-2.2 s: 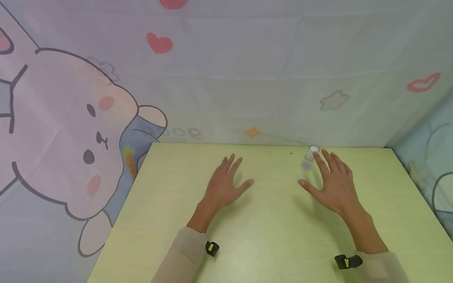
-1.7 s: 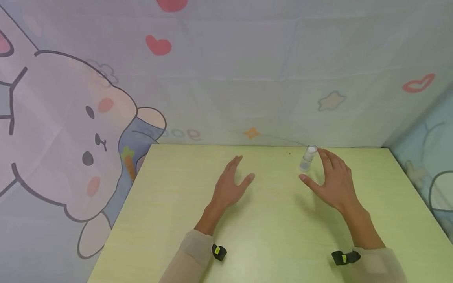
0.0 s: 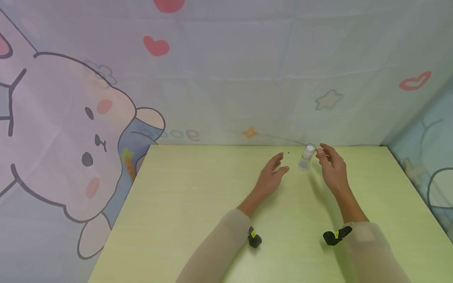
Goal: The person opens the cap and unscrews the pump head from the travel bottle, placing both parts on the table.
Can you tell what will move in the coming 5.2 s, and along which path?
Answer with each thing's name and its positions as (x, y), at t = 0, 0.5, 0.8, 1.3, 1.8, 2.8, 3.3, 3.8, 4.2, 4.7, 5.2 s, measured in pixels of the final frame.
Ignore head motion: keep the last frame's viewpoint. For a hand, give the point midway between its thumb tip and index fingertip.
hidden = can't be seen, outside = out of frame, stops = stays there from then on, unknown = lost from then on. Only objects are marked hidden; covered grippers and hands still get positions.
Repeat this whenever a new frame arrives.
small clear travel bottle with white pump head: (306, 159) (306, 159) (306, 159) (306, 159) (303, 158) (286, 157) (278, 162) (272, 170) (268, 176) (266, 182) (265, 182)
clear plastic cap: (310, 149) (310, 149) (310, 149) (310, 149) (307, 149) (290, 148) (281, 154) (275, 162) (270, 166) (268, 172) (267, 173)
left hand: (280, 158) (286, 155) (288, 151) (293, 152) (292, 152) (275, 152) (266, 157) (261, 165) (257, 169) (255, 174) (254, 175)
right hand: (313, 146) (310, 147) (310, 149) (306, 151) (302, 152) (285, 154) (276, 160) (271, 167) (268, 172) (266, 177) (265, 178)

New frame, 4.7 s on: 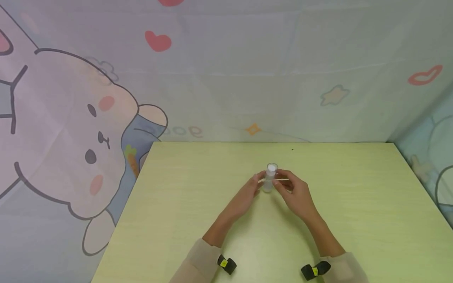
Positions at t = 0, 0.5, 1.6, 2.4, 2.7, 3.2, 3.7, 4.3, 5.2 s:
left hand: (258, 172) (257, 172) (259, 171) (266, 173) stops

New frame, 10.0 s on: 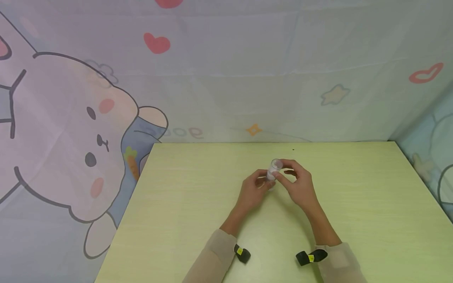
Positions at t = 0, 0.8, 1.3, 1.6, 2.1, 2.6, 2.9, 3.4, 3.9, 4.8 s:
clear plastic cap: (276, 165) (279, 163) (282, 163) (282, 162) (285, 162) (286, 162) (286, 163) stops
right hand: (271, 166) (273, 164) (275, 163) (277, 163) (278, 163) (280, 163) stops

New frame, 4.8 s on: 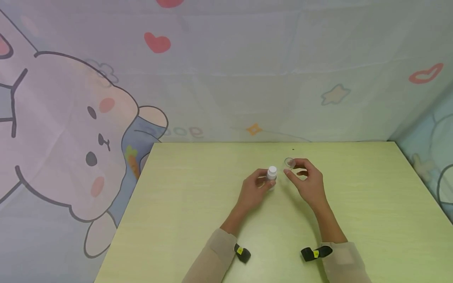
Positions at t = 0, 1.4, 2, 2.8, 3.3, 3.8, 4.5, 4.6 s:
clear plastic cap: (289, 164) (287, 169) (286, 172) (285, 172) (284, 174) (283, 176) (282, 179) (282, 180)
right hand: (283, 165) (282, 168) (280, 171) (279, 172) (279, 173) (278, 176) (276, 178) (276, 179)

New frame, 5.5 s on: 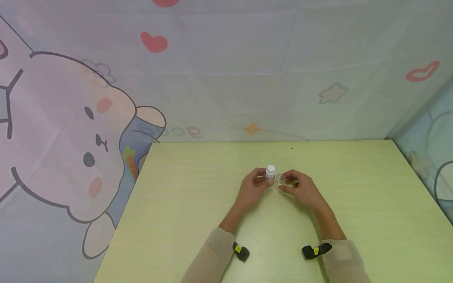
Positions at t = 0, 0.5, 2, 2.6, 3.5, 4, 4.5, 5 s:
right hand: (276, 179) (276, 179) (276, 179) (276, 178) (276, 174) (275, 172) (273, 171) (271, 170)

